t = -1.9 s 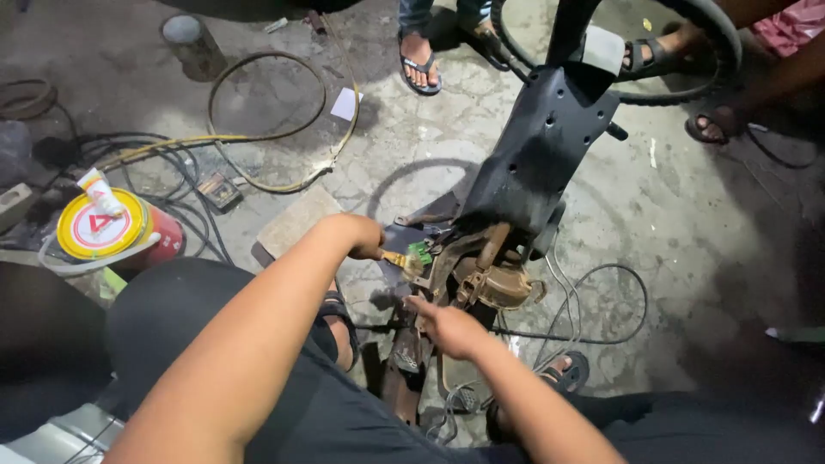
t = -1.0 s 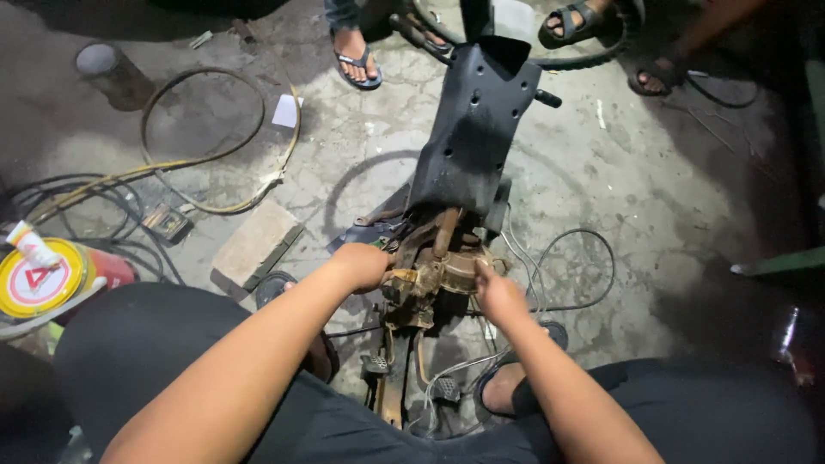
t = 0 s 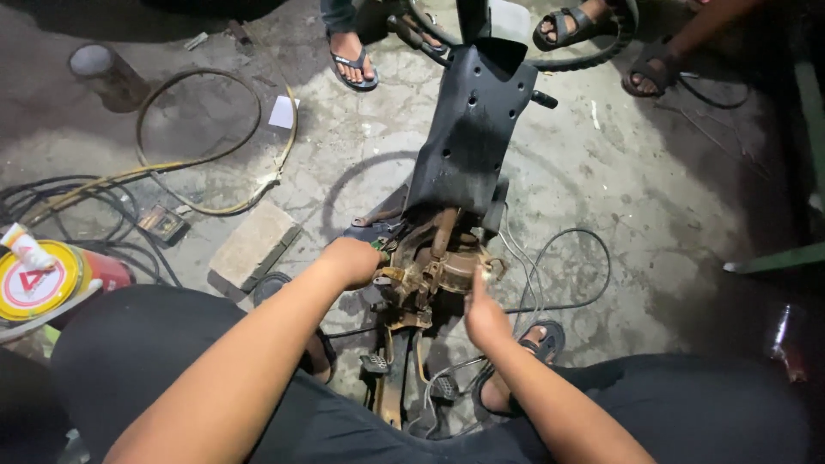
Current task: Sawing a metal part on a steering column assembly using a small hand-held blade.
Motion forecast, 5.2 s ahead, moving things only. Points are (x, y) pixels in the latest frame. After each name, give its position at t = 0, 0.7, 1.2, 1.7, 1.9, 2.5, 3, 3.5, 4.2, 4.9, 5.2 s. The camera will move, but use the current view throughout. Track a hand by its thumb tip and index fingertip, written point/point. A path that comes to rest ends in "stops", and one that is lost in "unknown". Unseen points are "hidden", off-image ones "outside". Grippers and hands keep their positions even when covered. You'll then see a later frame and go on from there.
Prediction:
small yellow-handled brush: (389, 273) (387, 277) (382, 279) (385, 281) (383, 280) (378, 281) (384, 282) (378, 290) stops
small pale hand-held blade: (483, 272) (480, 260) (495, 256) (499, 253) (494, 251) (493, 246) (480, 256) (471, 257) (458, 254) (459, 258) (450, 260)
left hand: (379, 272)/(371, 265) (377, 273)/(366, 269) (373, 278)/(359, 272) (372, 277)/(361, 273) (369, 279)/(358, 274) (368, 280)/(359, 275) (368, 282)/(362, 278) (366, 289)/(355, 283) stops
right hand: (466, 299)/(474, 267) (484, 283)/(477, 259) (501, 272)/(489, 260) (506, 269)/(496, 254) (505, 264)/(494, 252) (501, 264)/(495, 253) (476, 267)/(473, 257) (473, 260)/(468, 257) (459, 258)/(455, 253) (458, 273)/(452, 261) (450, 272)/(445, 263)

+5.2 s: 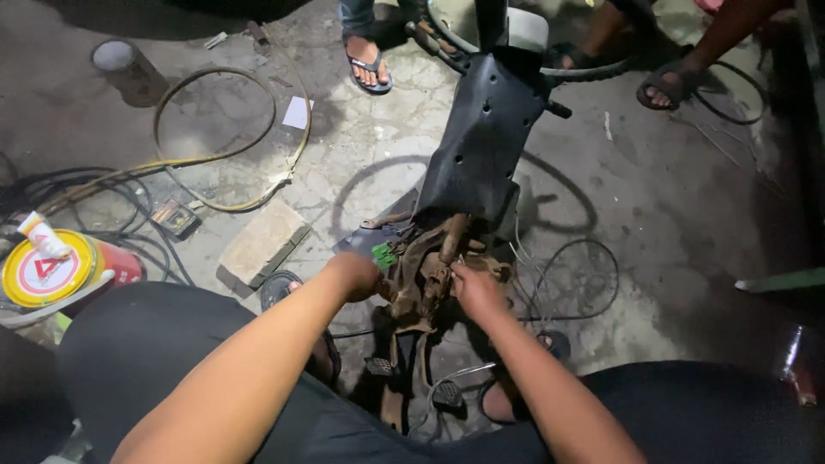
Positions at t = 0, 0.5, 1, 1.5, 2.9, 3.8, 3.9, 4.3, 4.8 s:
small yellow-handled brush: (385, 290) (389, 274) (408, 270) (406, 269) (410, 264) (417, 257) (413, 260) (400, 269) (395, 272)
small pale hand-held blade: (458, 266) (478, 267) (467, 266) (464, 267) (465, 273) (478, 287) (460, 262) hidden hidden
left hand: (375, 292)/(366, 283) (379, 280)/(368, 277) (387, 269)/(387, 270) (379, 269)/(380, 265) (393, 267)/(391, 258) (395, 266)/(400, 256) (394, 270)/(400, 258) (381, 277)/(383, 268) (373, 277)/(376, 272)
right hand: (458, 277)/(453, 268) (477, 277)/(476, 269) (468, 283)/(464, 269) (461, 285)/(459, 274) (462, 297)/(461, 278) (470, 292)/(473, 286) (460, 282)/(457, 263) (465, 273)/(456, 262) (461, 268)/(454, 257)

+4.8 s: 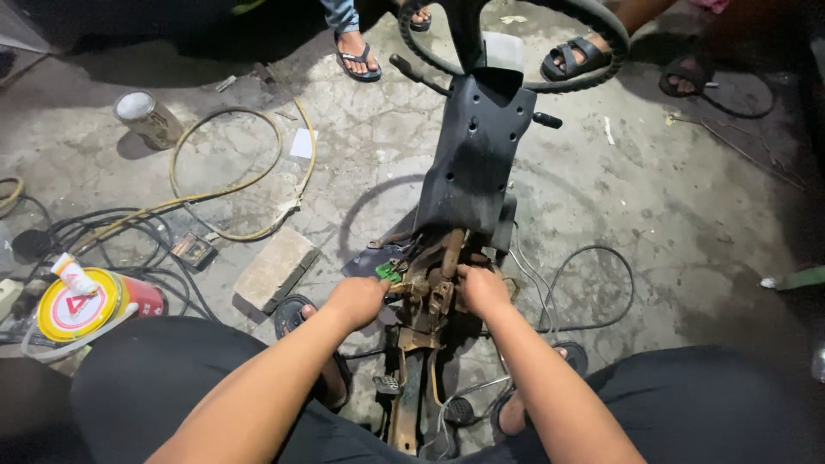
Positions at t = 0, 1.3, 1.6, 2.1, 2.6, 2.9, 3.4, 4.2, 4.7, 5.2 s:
small yellow-handled brush: (398, 289) (416, 279) (417, 279) (418, 278) (417, 279) (418, 279) (415, 281) stops
small pale hand-held blade: hidden (486, 281) (481, 286) (486, 296) (498, 305) (475, 286) (464, 285) (477, 301) (471, 298) (465, 295)
left hand: (376, 295)/(380, 290) (391, 290)/(399, 281) (390, 289)/(400, 278) (393, 288)/(402, 278) (392, 290)/(402, 278) (390, 287)/(404, 275) (394, 290)/(400, 284) (396, 299)/(399, 284) (393, 297)/(401, 280) (388, 292)/(398, 285)
right hand: (463, 281)/(455, 271) (482, 302)/(478, 289) (480, 311)/(477, 287) (480, 307)/(485, 295) (494, 306)/(499, 306) (477, 306)/(473, 286) (479, 314)/(463, 288) (476, 315)/(490, 312) (468, 312)/(484, 305) (463, 311)/(478, 302)

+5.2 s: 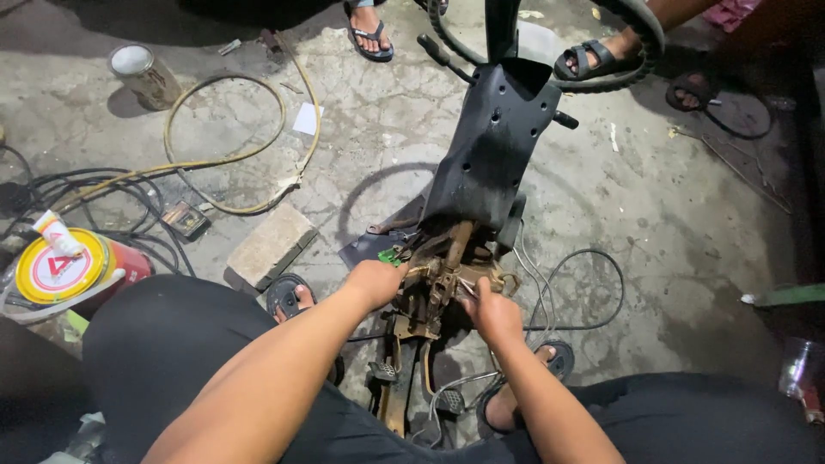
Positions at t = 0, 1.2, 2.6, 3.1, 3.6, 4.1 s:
small yellow-handled brush: (416, 273) (416, 268) (418, 257) (414, 258) (412, 257) (406, 261)
small pale hand-held blade: (468, 287) (491, 273) (470, 249) (466, 255) (474, 241) (475, 241)
left hand: (392, 278)/(401, 272) (399, 277)/(403, 260) (405, 260)/(406, 253) (399, 264)/(401, 256) (394, 274)/(394, 270) (395, 273)/(395, 269)
right hand: (465, 303)/(480, 295) (495, 283)/(508, 266) (468, 274)/(470, 249) (457, 277)/(463, 246) (460, 260)/(466, 234) (464, 259)/(469, 242)

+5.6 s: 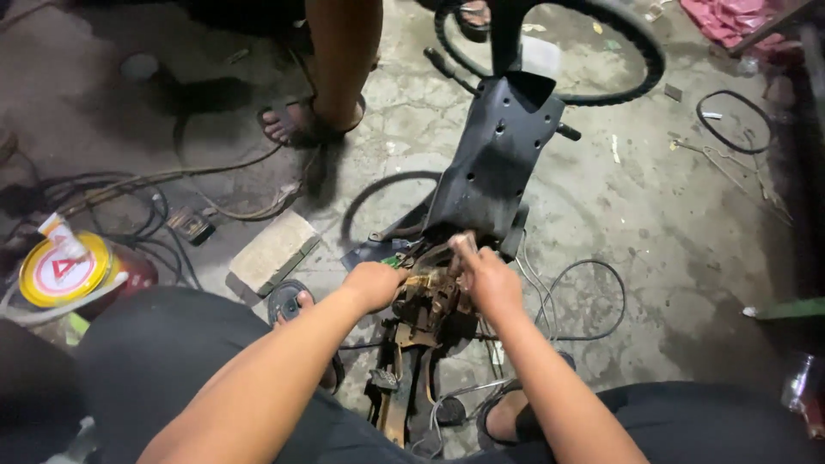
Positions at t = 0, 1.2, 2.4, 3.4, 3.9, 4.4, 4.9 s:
small pale hand-held blade: (463, 242) (472, 245) (464, 271) (447, 274) (442, 291) (447, 284) (486, 285)
right hand: (467, 266)/(457, 243) (472, 269)/(465, 243) (461, 295)/(460, 270) (456, 297)/(445, 278) (455, 315)/(441, 299) (455, 309)/(442, 288) (487, 289)/(484, 280)

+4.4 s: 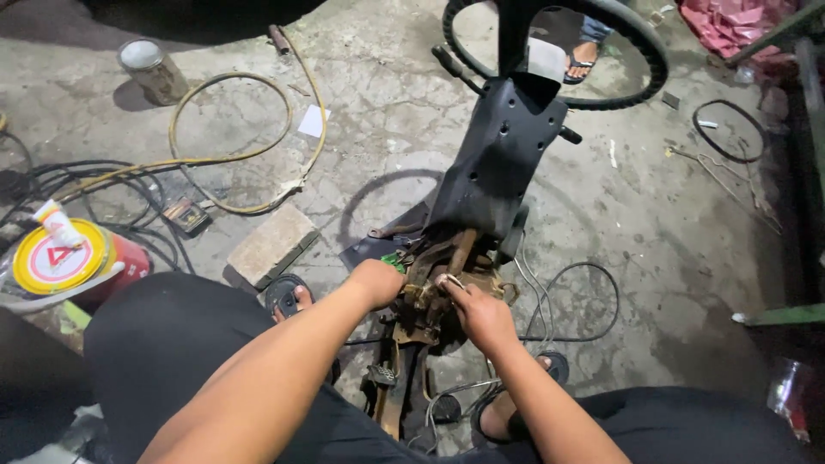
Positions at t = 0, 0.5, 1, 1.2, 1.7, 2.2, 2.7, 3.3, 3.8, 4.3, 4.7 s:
small yellow-handled brush: (411, 290) (419, 273) (418, 282) (418, 281) (416, 284) (415, 285) (416, 289) (415, 294) stops
small pale hand-held blade: (449, 281) (488, 283) (459, 296) (453, 304) (463, 295) (463, 296) (465, 294) (466, 292) (461, 304) (461, 305) (464, 293)
left hand: (392, 283)/(395, 285) (404, 278)/(409, 266) (405, 286)/(406, 278) (404, 285)/(405, 277) (400, 283)/(405, 277) (397, 281)/(406, 278) (394, 284)/(404, 282) (398, 286)/(399, 290) (393, 288)/(390, 294) stops
right hand: (456, 305)/(444, 285) (489, 287)/(485, 278) (448, 305)/(461, 276) (438, 324)/(454, 294) (458, 321)/(456, 291) (453, 320)/(454, 291) (453, 324)/(455, 287) (459, 300)/(459, 308) (454, 307)/(466, 306) (453, 307)/(457, 319) (458, 295)/(463, 304)

